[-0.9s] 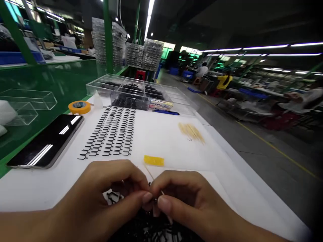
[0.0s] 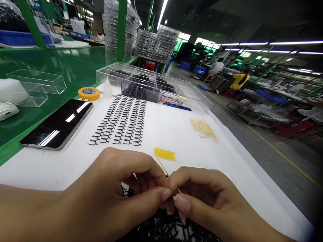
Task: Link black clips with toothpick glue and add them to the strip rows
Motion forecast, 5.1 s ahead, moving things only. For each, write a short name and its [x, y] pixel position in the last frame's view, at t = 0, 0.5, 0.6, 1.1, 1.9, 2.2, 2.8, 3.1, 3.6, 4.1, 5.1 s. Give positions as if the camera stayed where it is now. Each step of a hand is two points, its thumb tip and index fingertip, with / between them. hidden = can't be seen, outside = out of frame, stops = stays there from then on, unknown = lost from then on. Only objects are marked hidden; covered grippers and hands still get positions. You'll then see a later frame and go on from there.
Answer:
wooden toothpick: [168, 175] [167, 175] [166, 174] [167, 175] [165, 173] [167, 172] [168, 174] [168, 173] [170, 172] [170, 171] [180, 149]
black Y-shaped clip: [171, 194] [172, 193] [172, 193] [173, 194] [171, 192] [172, 190] [175, 195] [175, 195] [176, 194] [174, 193] [159, 167]
right hand: [167, 197]/[164, 201] [169, 196]/[165, 198] [168, 196]/[165, 200] [170, 195]/[167, 200] [168, 191]/[166, 193] [170, 193]/[170, 198] [170, 193]/[168, 201] [173, 198]/[167, 197] [177, 190]/[173, 195] [174, 195]/[171, 194] [177, 141]/[179, 154]

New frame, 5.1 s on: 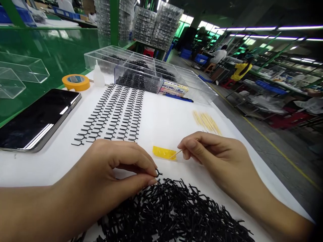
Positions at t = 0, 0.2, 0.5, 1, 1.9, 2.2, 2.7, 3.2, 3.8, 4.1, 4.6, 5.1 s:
wooden toothpick: [184, 149] [183, 149] [177, 146] [177, 147] [175, 166] [176, 165] [176, 166] [179, 150] [176, 148] [178, 150] [176, 165] [175, 165]
left hand: [152, 175]/[157, 183] [152, 175]/[156, 183] [152, 177]/[157, 183] [150, 177]/[155, 183] [148, 179]/[153, 187] [149, 179]/[154, 187] [150, 177]/[155, 185] [149, 178]/[155, 186] [151, 178]/[156, 184] [154, 167]/[154, 175] [150, 172]/[154, 183] [151, 172]/[153, 181]
right hand: [180, 140]/[181, 154] [179, 141]/[181, 156] [178, 135]/[175, 149] [179, 135]/[177, 150] [180, 151]/[176, 168] [182, 151]/[178, 168] [179, 151]/[175, 167] [183, 137]/[181, 155] [178, 139]/[177, 154] [182, 138]/[178, 155] [184, 152]/[177, 168] [179, 151]/[175, 167]

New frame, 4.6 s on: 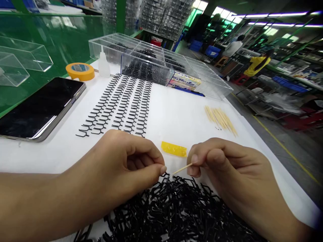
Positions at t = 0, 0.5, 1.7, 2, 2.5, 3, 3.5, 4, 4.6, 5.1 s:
wooden toothpick: [192, 163] [190, 163] [201, 157] [191, 144] [191, 144] [194, 162] [192, 163] [197, 149] [190, 144] [199, 161]
left hand: [161, 170]/[165, 181] [161, 169]/[163, 179] [162, 170]/[165, 179] [161, 170]/[162, 180] [163, 169]/[164, 179] [162, 170]/[165, 180] [161, 167]/[165, 179] [164, 166]/[168, 173] [158, 174]/[165, 181] [158, 175]/[168, 185]
right hand: [204, 149]/[193, 167] [198, 148]/[191, 166] [211, 140]/[200, 157] [194, 130]/[191, 147] [193, 132]/[190, 148] [203, 150]/[194, 167] [200, 150]/[193, 168] [205, 136]/[199, 154] [193, 133]/[189, 148] [207, 145]/[196, 164]

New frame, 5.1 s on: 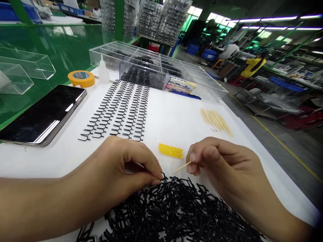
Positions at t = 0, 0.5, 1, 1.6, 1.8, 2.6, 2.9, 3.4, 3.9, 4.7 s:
wooden toothpick: [191, 161] [187, 166] [191, 161] [202, 154] [203, 155] [204, 155] [206, 156] [204, 158] [200, 151] [194, 146]
black Y-shaped clip: [164, 176] [164, 176] [163, 176] [114, 128] [101, 135] [98, 137] [98, 138] hidden hidden hidden
black Y-shaped clip: hidden hidden hidden [126, 177] [126, 177] [126, 177] [126, 177] [126, 177] [145, 175] [148, 157]
left hand: [156, 176]/[164, 185] [155, 176]/[162, 185] [153, 176]/[163, 186] [118, 128]/[116, 129] [103, 136]/[103, 138] [97, 139]/[99, 144] [96, 139]/[96, 142] [116, 162]/[120, 166] [143, 167]/[145, 172] [145, 155]/[147, 157]
right hand: [198, 146]/[190, 164] [192, 151]/[187, 171] [195, 145]/[189, 164] [211, 136]/[199, 160] [213, 138]/[198, 160] [216, 137]/[199, 160] [221, 140]/[199, 161] [217, 142]/[201, 163] [206, 136]/[200, 160] [195, 132]/[191, 151]

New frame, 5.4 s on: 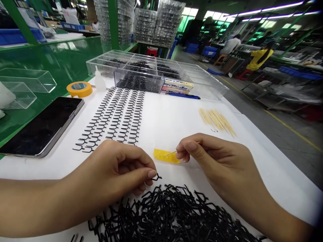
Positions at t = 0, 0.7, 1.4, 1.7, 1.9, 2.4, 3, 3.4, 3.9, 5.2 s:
wooden toothpick: [179, 150] [176, 168] [180, 156] [178, 152] [177, 152] [180, 154] [176, 169] [175, 169] [155, 143] [145, 162]
black Y-shaped clip: [157, 177] [156, 179] [156, 179] [157, 179] [157, 179] [157, 179] [157, 179] [156, 179] [163, 185] [167, 209]
left hand: [155, 171]/[156, 183] [152, 174]/[153, 188] [151, 175]/[152, 188] [152, 173]/[154, 185] [152, 174]/[154, 186] [153, 173]/[154, 186] [153, 174]/[155, 188] [152, 174]/[154, 188] [155, 180]/[159, 193] [160, 198]/[165, 213]
right hand: [181, 141]/[181, 157] [179, 151]/[178, 172] [184, 142]/[181, 160] [181, 140]/[181, 159] [179, 141]/[180, 159] [181, 140]/[179, 159] [182, 157]/[180, 173] [179, 154]/[178, 171] [172, 173]/[160, 152] [164, 204]/[155, 166]

